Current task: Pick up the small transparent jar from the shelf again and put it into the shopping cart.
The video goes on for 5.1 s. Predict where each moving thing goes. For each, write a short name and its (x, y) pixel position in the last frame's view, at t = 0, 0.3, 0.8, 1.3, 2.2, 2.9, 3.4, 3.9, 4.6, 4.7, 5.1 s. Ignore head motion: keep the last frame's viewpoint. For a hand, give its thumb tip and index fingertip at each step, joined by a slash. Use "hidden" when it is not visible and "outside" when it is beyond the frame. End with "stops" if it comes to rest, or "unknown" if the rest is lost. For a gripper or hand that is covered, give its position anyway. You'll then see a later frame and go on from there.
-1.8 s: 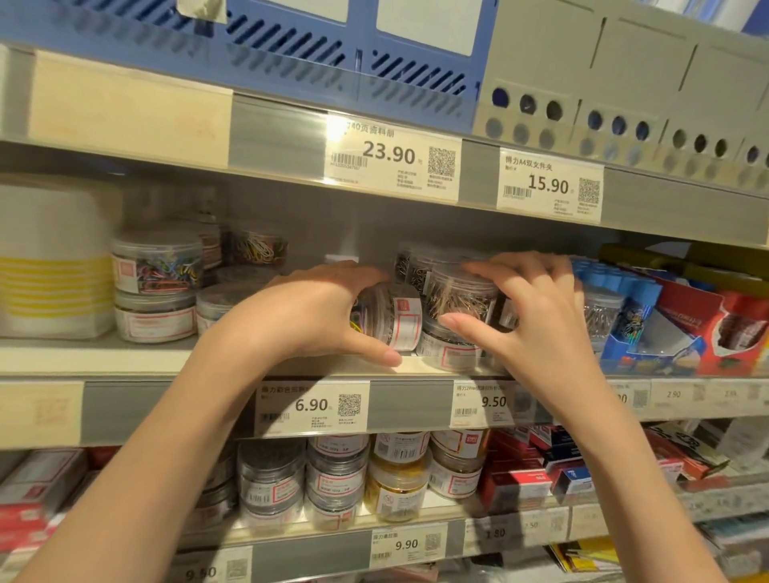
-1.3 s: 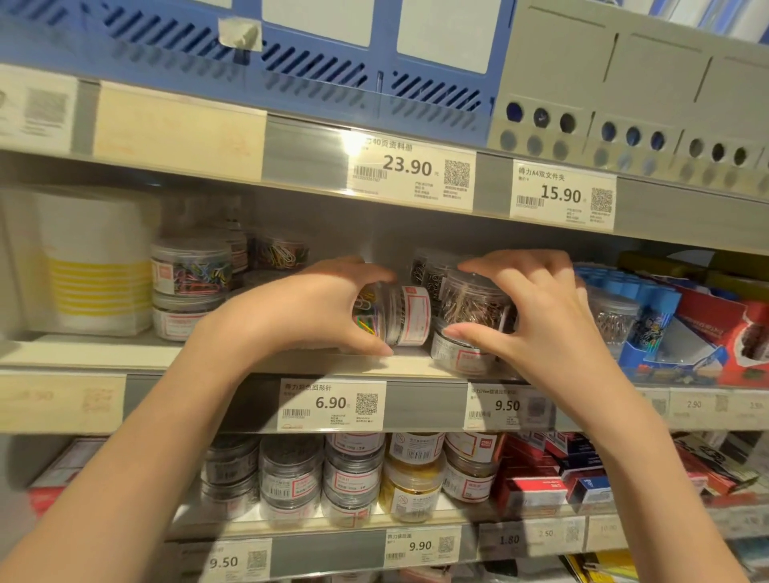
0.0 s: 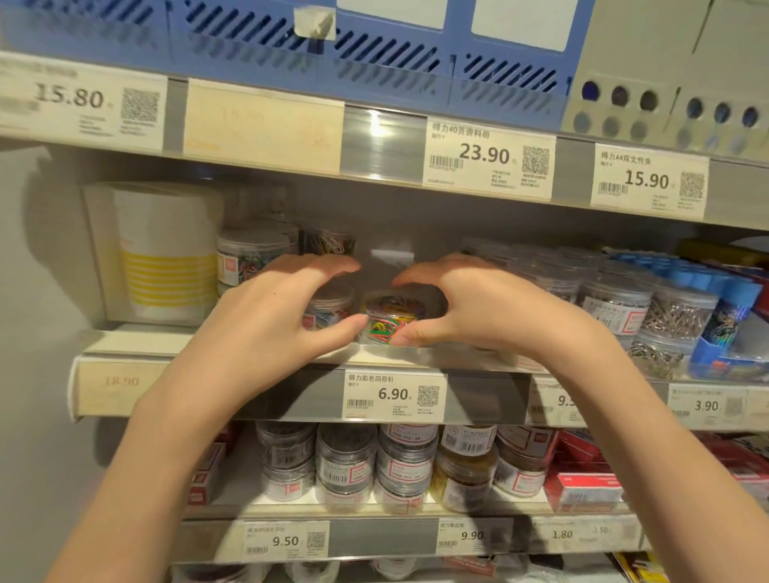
small transparent jar of colored paper clips: (394, 319) (388, 313) (390, 253) (353, 245) (323, 249) (329, 252) stops
small transparent jar with red and white label: (462, 312) (462, 312) (462, 312) (462, 312) (462, 312) (462, 312) (451, 301) (443, 318) (466, 336) stops
left hand: (373, 320)/(367, 258) (331, 305)/(333, 282) (332, 303)/(329, 302) (331, 302)/(334, 300) (332, 299)/(339, 296) (477, 312)/(469, 248) (473, 309)/(473, 246) (469, 316)/(467, 285) (505, 340)/(496, 313) (510, 342)/(502, 315) (500, 340)/(496, 312)
right hand: (384, 337)/(381, 279) (378, 335)/(376, 278) (374, 278)/(372, 215) (343, 265)/(328, 216) (315, 252)/(313, 229) (525, 286)/(518, 247) (548, 316)/(530, 263) (551, 314)/(532, 265) (556, 328)/(533, 261) (556, 329)/(533, 262) (547, 330)/(534, 262)

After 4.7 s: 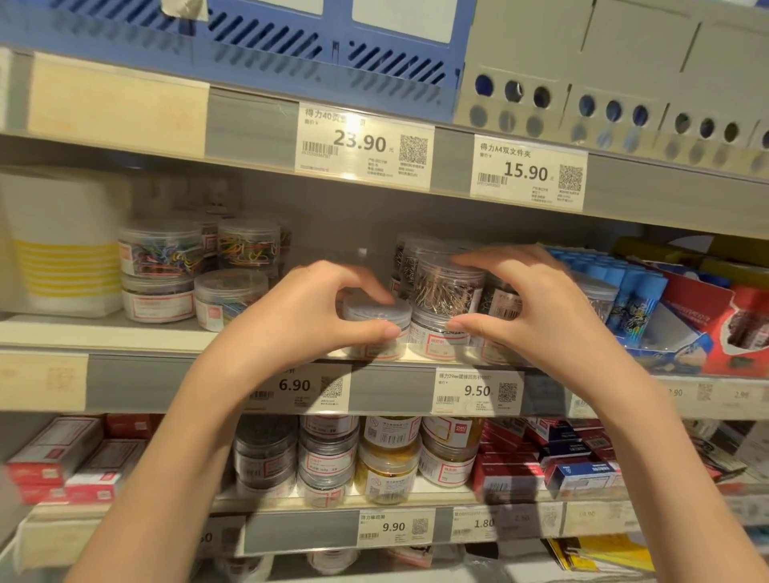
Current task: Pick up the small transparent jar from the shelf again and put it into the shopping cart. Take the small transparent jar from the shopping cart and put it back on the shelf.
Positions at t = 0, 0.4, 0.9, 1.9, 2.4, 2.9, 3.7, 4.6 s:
left hand: (408, 333)/(407, 306) (404, 330)/(406, 303) (389, 324)/(410, 295) (738, 525)/outside outside outside outside outside
right hand: (449, 319)/(446, 254) (445, 320)/(448, 254) (445, 319)/(454, 253) (734, 532)/outside outside outside outside outside

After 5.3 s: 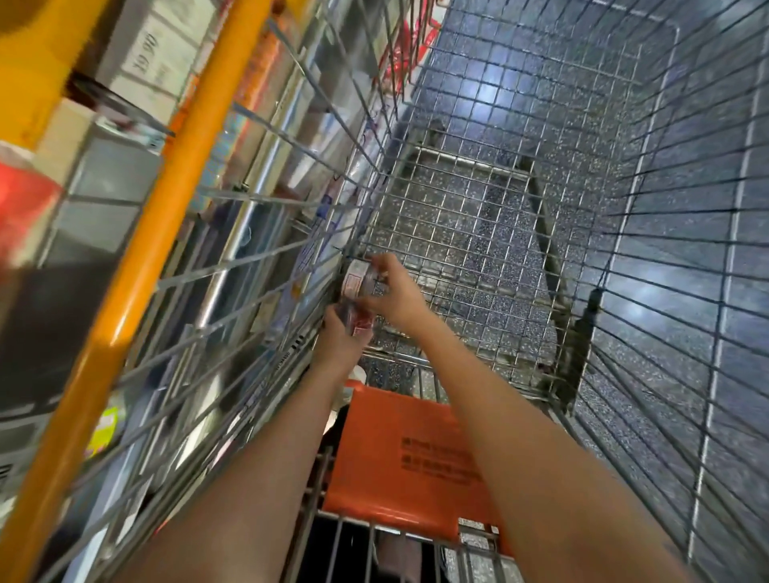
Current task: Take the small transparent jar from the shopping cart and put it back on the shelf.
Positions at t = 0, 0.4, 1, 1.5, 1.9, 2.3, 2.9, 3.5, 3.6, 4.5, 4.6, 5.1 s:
small transparent jar of multicolored paper clips: (356, 317) (364, 324) (383, 299) (482, 218) hidden hidden hidden hidden hidden hidden hidden hidden
small transparent jar of green and mixed paper clips: (362, 280) (405, 305) (445, 295) (569, 247) outside hidden hidden hidden hidden hidden hidden hidden
left hand: (371, 325)/(343, 307) (376, 340)/(359, 300) (395, 318)/(379, 277) (509, 254)/(527, 202) unknown
right hand: (352, 299)/(371, 260) (398, 322)/(412, 288) (428, 312)/(444, 270) (537, 266)/(586, 189) unknown

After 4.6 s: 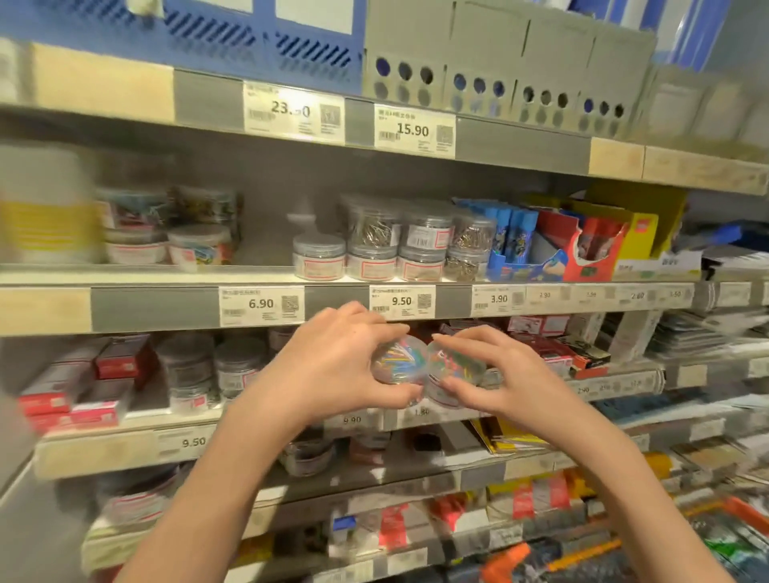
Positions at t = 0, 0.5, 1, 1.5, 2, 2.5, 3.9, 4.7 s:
small transparent jar of multicolored paper clips: (400, 363) (253, 267) (214, 203) (181, 199) (182, 203) (180, 203) (189, 206) (189, 206)
small transparent jar of green and mixed paper clips: (453, 371) (356, 297) (311, 244) (270, 221) (261, 228) (260, 241) (254, 243) hidden
left hand: (430, 383)/(423, 311) (306, 297)/(315, 231) (260, 219)/(246, 173) (224, 213)/(226, 183) (226, 216)/(221, 188) (219, 234)/(217, 182) (236, 234)/(224, 206) (323, 252)/(327, 240)
right hand: (438, 382)/(425, 334) (339, 310)/(339, 261) (298, 256)/(299, 210) (253, 223)/(261, 188) (242, 231)/(246, 205) (234, 240)/(243, 221) (303, 249)/(312, 223) (364, 251)/(382, 208)

